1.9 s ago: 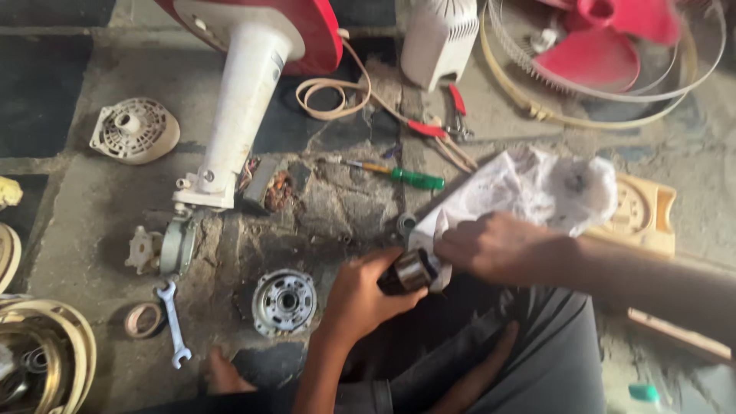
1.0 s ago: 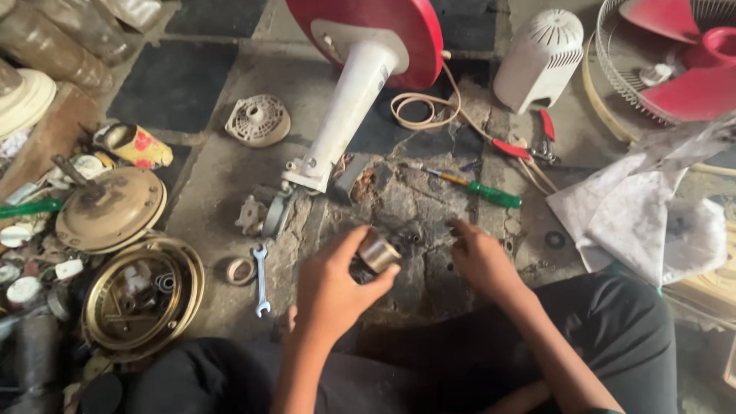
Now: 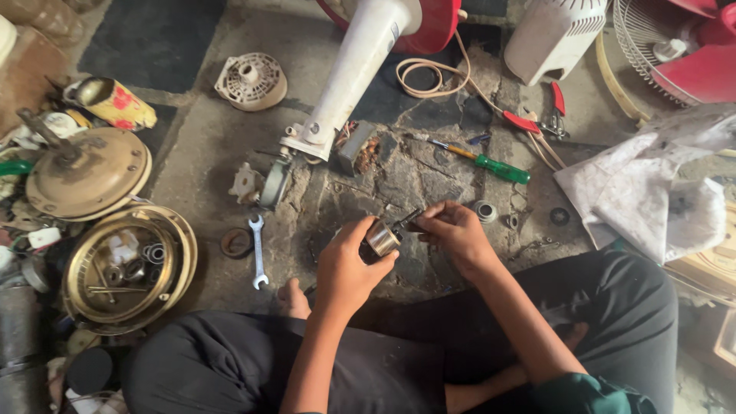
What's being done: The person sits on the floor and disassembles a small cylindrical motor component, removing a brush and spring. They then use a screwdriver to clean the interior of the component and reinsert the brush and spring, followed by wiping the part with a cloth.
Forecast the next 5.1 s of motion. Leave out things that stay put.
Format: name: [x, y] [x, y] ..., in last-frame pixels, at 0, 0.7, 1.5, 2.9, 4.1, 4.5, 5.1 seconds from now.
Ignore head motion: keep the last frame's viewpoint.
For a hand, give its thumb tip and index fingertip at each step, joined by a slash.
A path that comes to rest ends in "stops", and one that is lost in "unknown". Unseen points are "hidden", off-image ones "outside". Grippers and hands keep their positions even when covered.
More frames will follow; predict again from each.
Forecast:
small metal bushing: [423, 214] [423, 208] [408, 217] [423, 210] [416, 228] [467, 189] [437, 230]
small black plastic impeller: [393, 230] [392, 232] [390, 229] [405, 223] [399, 236] [402, 233] [381, 214]
left hand: [395, 253]/[374, 218] [389, 255]/[373, 219] [385, 250]/[372, 211] [410, 253]/[389, 208] [407, 271]/[395, 217] [406, 266]/[396, 217] [392, 239]/[387, 223]
right hand: [425, 219]/[426, 215] [437, 207]/[426, 200] [413, 220]/[416, 202] [421, 225]/[437, 183] [415, 245]/[441, 195] [473, 199]/[496, 170] [422, 234]/[421, 219]

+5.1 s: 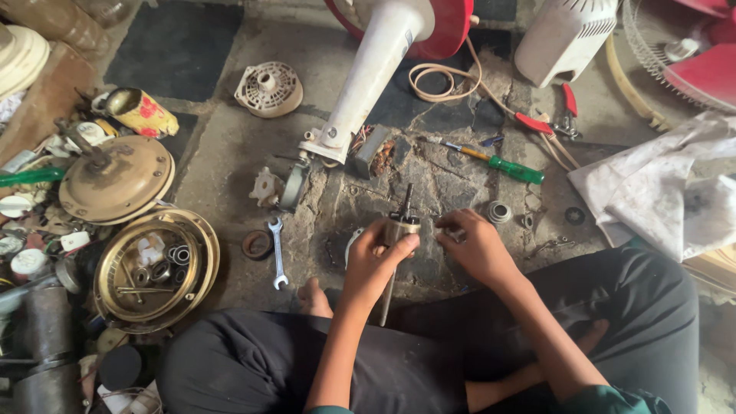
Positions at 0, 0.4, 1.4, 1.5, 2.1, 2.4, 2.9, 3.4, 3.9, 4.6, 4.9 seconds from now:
metal motor rotor with shaft: [400, 233] [413, 251] [370, 235] [368, 238] [373, 241] [386, 249] [362, 239] [365, 239] [387, 242] [390, 242] [406, 241]
green-handled screwdriver with yellow sleeve: [495, 161] [495, 161] [474, 269] [475, 301] [473, 297] [469, 261] [427, 291] [431, 271] [485, 244] stops
small black plastic impeller: [404, 217] [426, 241] [373, 230] [371, 233] [377, 236] [390, 243] [367, 229] [368, 201] [395, 232] [466, 208] [496, 198]
left hand: [415, 241]/[409, 227] [428, 266]/[414, 239] [400, 234]/[375, 223] [399, 236]/[375, 222] [403, 241]/[377, 226] [410, 251]/[389, 235] [389, 237]/[368, 228] [384, 239]/[368, 232] [410, 249]/[381, 228] [414, 240]/[388, 223] [400, 232]/[401, 216]
right hand: [441, 238]/[439, 223] [454, 248]/[456, 215] [491, 294]/[471, 251] [485, 331]/[466, 285] [479, 327]/[456, 282] [483, 285]/[446, 251] [437, 320]/[417, 278] [431, 289]/[435, 260] [411, 259]/[418, 201] [439, 227]/[448, 190] [431, 248]/[416, 225]

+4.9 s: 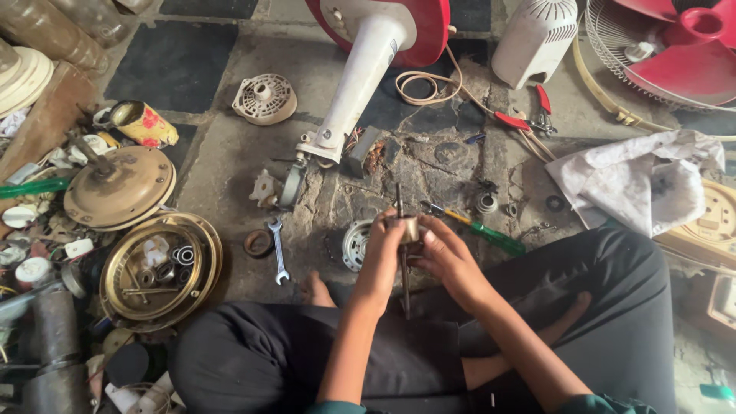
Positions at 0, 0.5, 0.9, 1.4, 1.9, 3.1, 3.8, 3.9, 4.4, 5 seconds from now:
metal motor rotor with shaft: [406, 230] [372, 248] [378, 236] [386, 234] [390, 231] [394, 232] [409, 244] [420, 246] [384, 225] [396, 235]
green-handled screwdriver with yellow sleeve: [480, 228] [480, 228] [476, 226] [456, 294] [454, 292] [477, 257] [486, 253] [486, 253] [467, 243] [388, 260]
small black plastic impeller: hidden [374, 254] [380, 246] [387, 245] [390, 244] [391, 245] [406, 260] [416, 264] [393, 242] [405, 265]
left hand: [400, 220]/[400, 208] [359, 224]/[375, 231] [365, 218]/[384, 227] [370, 214]/[392, 230] [373, 211]/[397, 224] [384, 211]/[404, 224] [405, 220]/[421, 239] [411, 225]/[433, 241] [364, 207]/[397, 207] [376, 214]/[410, 220]
right hand: [429, 234]/[415, 215] [502, 234]/[507, 214] [482, 241]/[486, 219] [463, 314]/[456, 276] [461, 309]/[457, 280] [492, 273]/[461, 241] [503, 268]/[463, 243] [508, 267]/[458, 245] [471, 262]/[464, 225] [433, 316]/[409, 249]

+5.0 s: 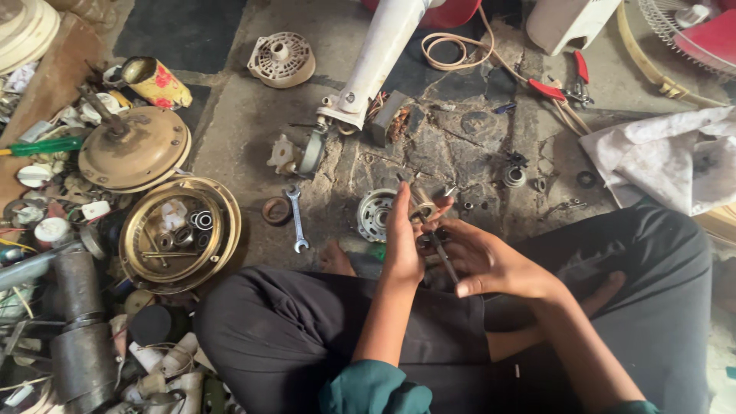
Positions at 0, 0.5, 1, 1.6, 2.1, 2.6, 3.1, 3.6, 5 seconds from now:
metal motor rotor with shaft: [421, 208] [411, 204] [392, 202] [187, 251] [189, 250] [255, 227] [454, 225] [481, 222] hidden
small black plastic impeller: [432, 239] [430, 244] [440, 273] [331, 208] [330, 213] [330, 214] [330, 214] [330, 214] hidden
left hand: [401, 185]/[435, 193] [391, 183]/[414, 189] [367, 180]/[392, 185] [143, 245]/[178, 227] [144, 247]/[188, 231] [230, 200]/[247, 194] [470, 220]/[444, 215] [401, 200]/[391, 202] [399, 178]/[400, 180]
right hand: [460, 292]/[434, 224] [447, 294]/[430, 231] [450, 293]/[443, 268] [328, 216]/[331, 189] [340, 214]/[341, 198] [413, 249]/[406, 234] [460, 245]/[453, 229] [483, 220]/[470, 226] [461, 222]/[450, 200]

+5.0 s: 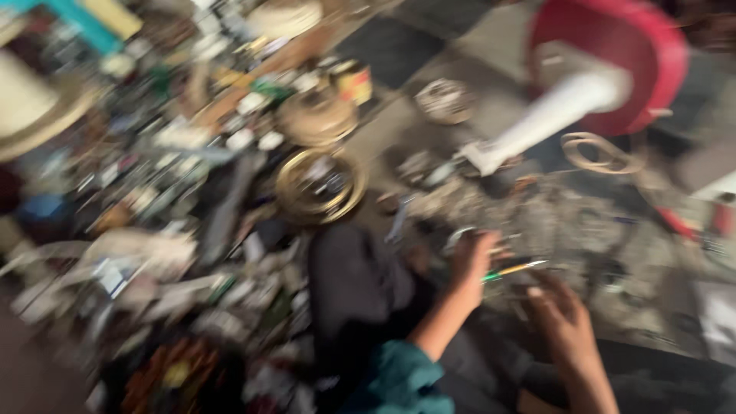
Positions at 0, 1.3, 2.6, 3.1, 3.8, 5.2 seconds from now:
metal motor rotor with shaft: hidden hidden [576, 290] [596, 285] [626, 278] [721, 354]
heavy steel stand with hexagonal hole: [224, 213] [224, 213] [580, 225] [622, 136] [631, 207] [712, 175]
left hand: [500, 225]/[498, 228] [204, 129]/[185, 144] [582, 179]/[563, 175] [616, 130]/[625, 127] [648, 191]/[667, 187] outside
right hand: [534, 291]/[531, 270] [415, 221]/[416, 235] [604, 253]/[573, 247] outside outside outside

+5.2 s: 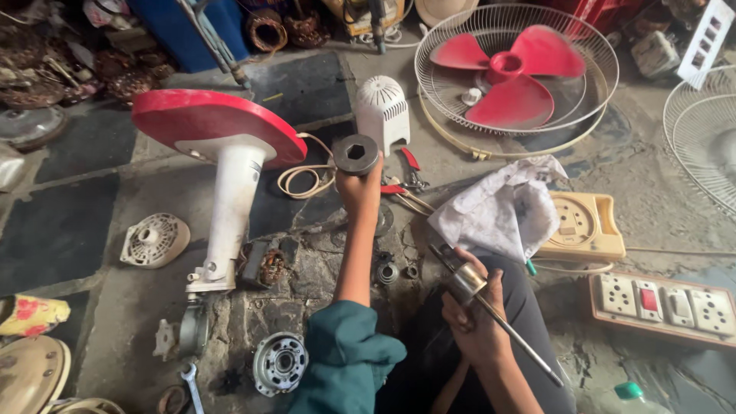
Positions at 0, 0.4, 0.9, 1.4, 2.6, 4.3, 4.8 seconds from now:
metal motor rotor with shaft: [466, 282] [442, 271] [433, 216] [402, 119] hidden hidden hidden
heavy steel stand with hexagonal hole: [358, 167] [369, 171] [385, 163] [398, 161] hidden hidden hidden
left hand: [386, 141]/[368, 132] [397, 156]/[388, 149] [407, 159]/[402, 149] [414, 155]/[402, 141] outside outside outside
right hand: [498, 263]/[452, 244] [457, 276]/[445, 249] [438, 228]/[438, 193] [391, 134]/[402, 104] [376, 262]/[380, 239] unknown

